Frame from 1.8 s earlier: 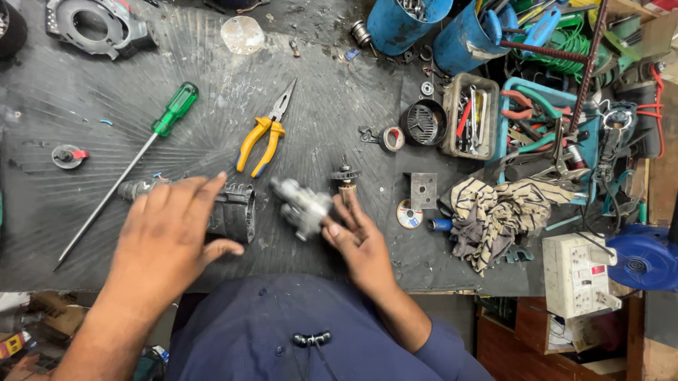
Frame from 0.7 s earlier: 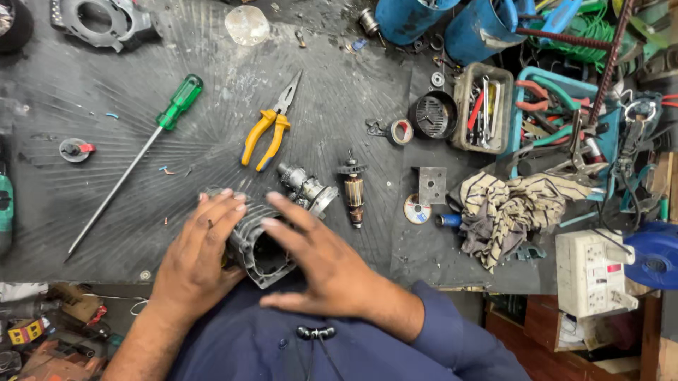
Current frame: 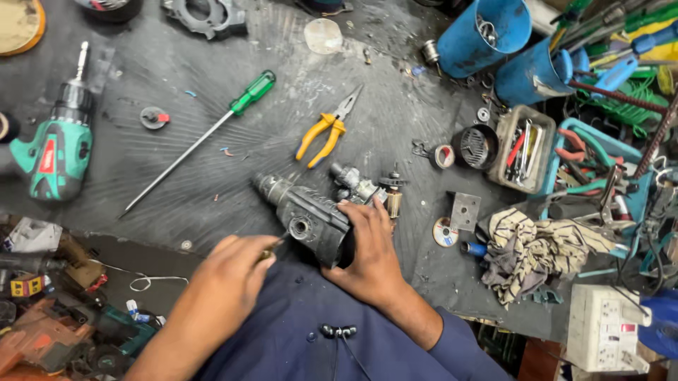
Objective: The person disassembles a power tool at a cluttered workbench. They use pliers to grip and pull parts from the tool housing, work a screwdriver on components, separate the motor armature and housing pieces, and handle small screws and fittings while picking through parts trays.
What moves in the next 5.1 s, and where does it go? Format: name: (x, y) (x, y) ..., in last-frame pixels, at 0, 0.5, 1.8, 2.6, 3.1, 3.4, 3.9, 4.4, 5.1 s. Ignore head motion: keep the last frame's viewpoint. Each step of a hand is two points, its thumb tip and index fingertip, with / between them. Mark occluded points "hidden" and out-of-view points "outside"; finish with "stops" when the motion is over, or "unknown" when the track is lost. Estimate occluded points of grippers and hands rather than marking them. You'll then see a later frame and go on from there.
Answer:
dark grey gearbox housing: (307, 218) (298, 224) (294, 234) (298, 236) (287, 243) (297, 244) (268, 217) (224, 184) (115, 176)
small yellow screwdriver: (269, 252) (268, 254) (201, 242) (215, 251) (227, 261) (220, 251) (239, 245) hidden hidden
left hand: (271, 266)/(273, 238) (274, 267)/(271, 244) (222, 247)/(224, 239) (233, 257)/(230, 241) (240, 266)/(236, 255) (234, 256)/(235, 249) (239, 223)/(251, 220) (257, 214)/(223, 154) (122, 183)/(79, 147)
right hand: (326, 263)/(342, 205) (325, 269)/(324, 213) (288, 278)/(322, 222) (297, 280)/(321, 224) (306, 289)/(300, 228) (308, 278)/(309, 224) (284, 261)/(310, 197) (324, 238)/(358, 209) (321, 259)/(332, 249)

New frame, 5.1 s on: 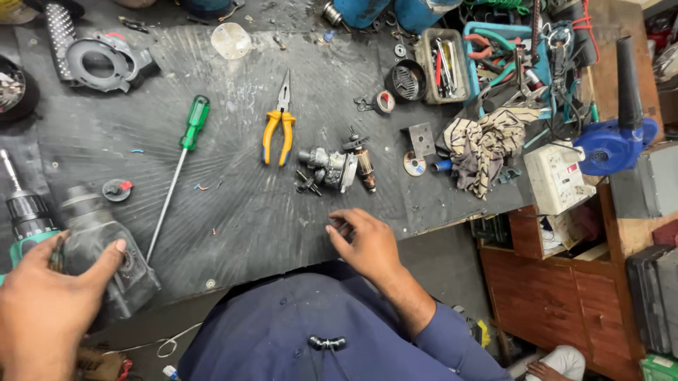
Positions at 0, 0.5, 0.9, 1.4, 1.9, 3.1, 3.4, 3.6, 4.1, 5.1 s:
dark grey gearbox housing: (106, 254) (167, 258) (163, 242) (65, 180) (105, 94) (106, 100) (143, 124) (131, 117) (124, 114) (154, 128)
silver flanged gear and piston assembly: (331, 168) (331, 168) (331, 168) (331, 168) (331, 168) (331, 168) (331, 168) (331, 168) (331, 168) (361, 197)
left hand: (117, 256)/(55, 245) (110, 248)/(177, 214) (109, 231)/(158, 203) (25, 203)/(54, 184) (155, 122)/(61, 88) (166, 129)/(84, 99) (175, 149)/(117, 129) (155, 142)/(106, 132) (152, 108)/(83, 106) (331, 217)/(323, 200)
right hand: (329, 230)/(332, 217) (298, 248)/(299, 227) (309, 243)/(310, 224) (321, 222)/(322, 214) (324, 222)/(326, 212) (353, 204)/(364, 188) (355, 210)/(366, 195) (354, 212)/(364, 196) (342, 202)/(355, 156) (367, 216)/(392, 175)

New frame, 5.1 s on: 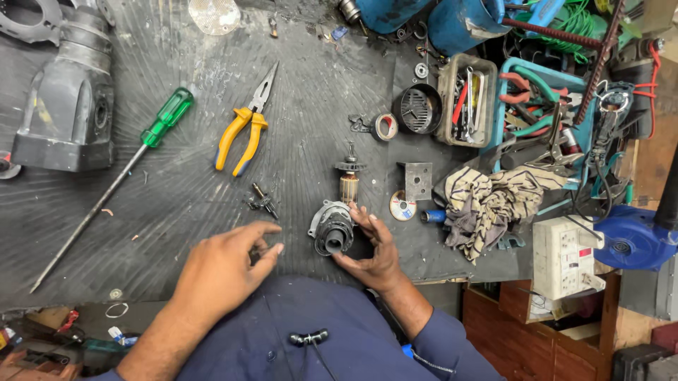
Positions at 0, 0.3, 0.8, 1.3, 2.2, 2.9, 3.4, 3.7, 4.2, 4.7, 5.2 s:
silver flanged gear and piston assembly: (332, 230) (329, 225) (317, 224) (282, 236) (279, 238) (278, 226) stops
yellow-handled long-nose pliers: (250, 117) (250, 117) (250, 117) (250, 117) (210, 184) (263, 322) (276, 314) (276, 317) (276, 325) (252, 355) (271, 345)
left hand: (278, 253)/(277, 229) (311, 272)/(305, 240) (298, 257)/(287, 237) (249, 251)/(239, 228) (236, 165)/(204, 124) (292, 357)/(266, 310) (305, 354)/(284, 301) (305, 355)/(279, 304) outside/(273, 285) outside/(286, 294) outside/(303, 293)
right hand: (334, 252)/(370, 216) (329, 252)/(367, 216) (321, 242)/(344, 205) (289, 256)/(327, 200) (289, 260)/(317, 204) (284, 259)/(314, 202) (282, 263)/(309, 204) (285, 262)/(309, 204) (286, 267)/(307, 201) (284, 264)/(296, 203) (285, 265)/(296, 203)

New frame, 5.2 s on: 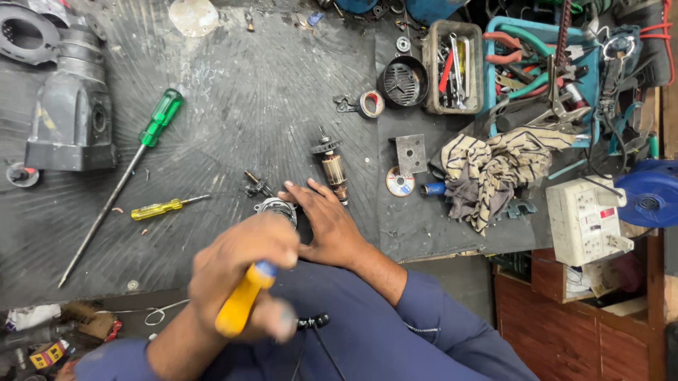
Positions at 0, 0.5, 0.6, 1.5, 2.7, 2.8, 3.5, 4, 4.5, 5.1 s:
yellow-handled long-nose pliers: (246, 294) (247, 294) (254, 267) (140, 178) (109, 251) (106, 250) (83, 265) (86, 262) (107, 254) (107, 254)
small cylindrical metal striker: hidden hidden hidden (237, 187) (192, 92) stops
left hand: (292, 330)/(280, 250) (297, 324)/(285, 242) (299, 310)/(283, 233) outside/(55, 148) (189, 247)/(185, 231) (186, 242)/(183, 233) (188, 246)/(183, 240) (187, 246)/(182, 239) (176, 225)/(172, 222) (239, 183)/(242, 165)

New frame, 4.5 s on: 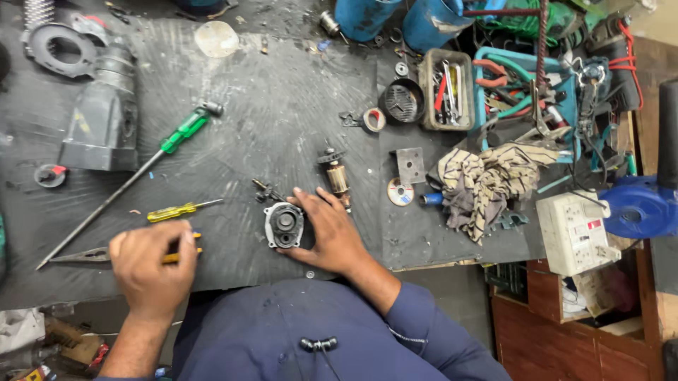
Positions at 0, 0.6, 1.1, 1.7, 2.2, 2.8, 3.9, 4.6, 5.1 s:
small dark gear shaft: (266, 192) (263, 188) (245, 191) (274, 247) (291, 243) (307, 266) (293, 264) (285, 260) (269, 253)
left hand: (190, 229)/(187, 225) (251, 191)/(255, 174) (228, 197)/(225, 189) (255, 254)/(252, 245) (280, 261)/(278, 241) (260, 255)/(256, 238) (294, 287)/(282, 268) (281, 271)/(277, 258) (264, 263)/(261, 246)
right hand: (284, 251)/(298, 190) (284, 252)/(297, 189) (286, 257)/(306, 188) (296, 256)/(296, 232) (300, 244)/(300, 231) (325, 226)/(326, 206) (301, 263)/(309, 253) (301, 275)/(305, 257) (321, 245)/(316, 237)

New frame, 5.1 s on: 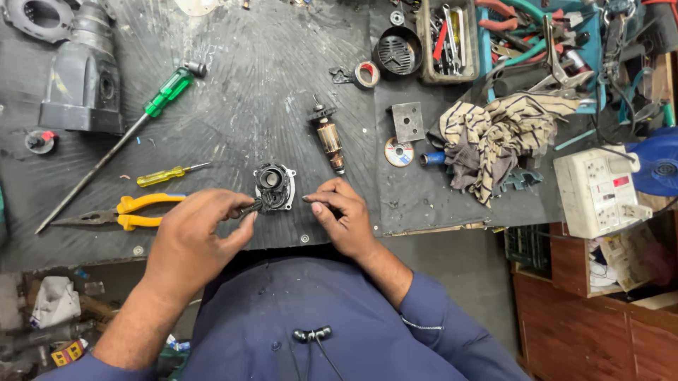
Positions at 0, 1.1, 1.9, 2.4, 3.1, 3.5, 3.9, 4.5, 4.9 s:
small dark gear shaft: (251, 207) (277, 197) (280, 199) (283, 198) (278, 197) stops
left hand: (250, 219)/(245, 202) (267, 212)/(263, 199) (268, 217)/(263, 201) (270, 209)/(255, 209) (275, 210)/(271, 189) (275, 208)/(269, 190) (281, 204)/(260, 207) (274, 211)/(274, 192) (280, 203)/(264, 200)
right hand: (314, 205)/(309, 198) (308, 210)/(305, 201) (274, 223)/(285, 180) (280, 217)/(292, 189) (295, 198)/(303, 183) (295, 196)/(303, 181) stops

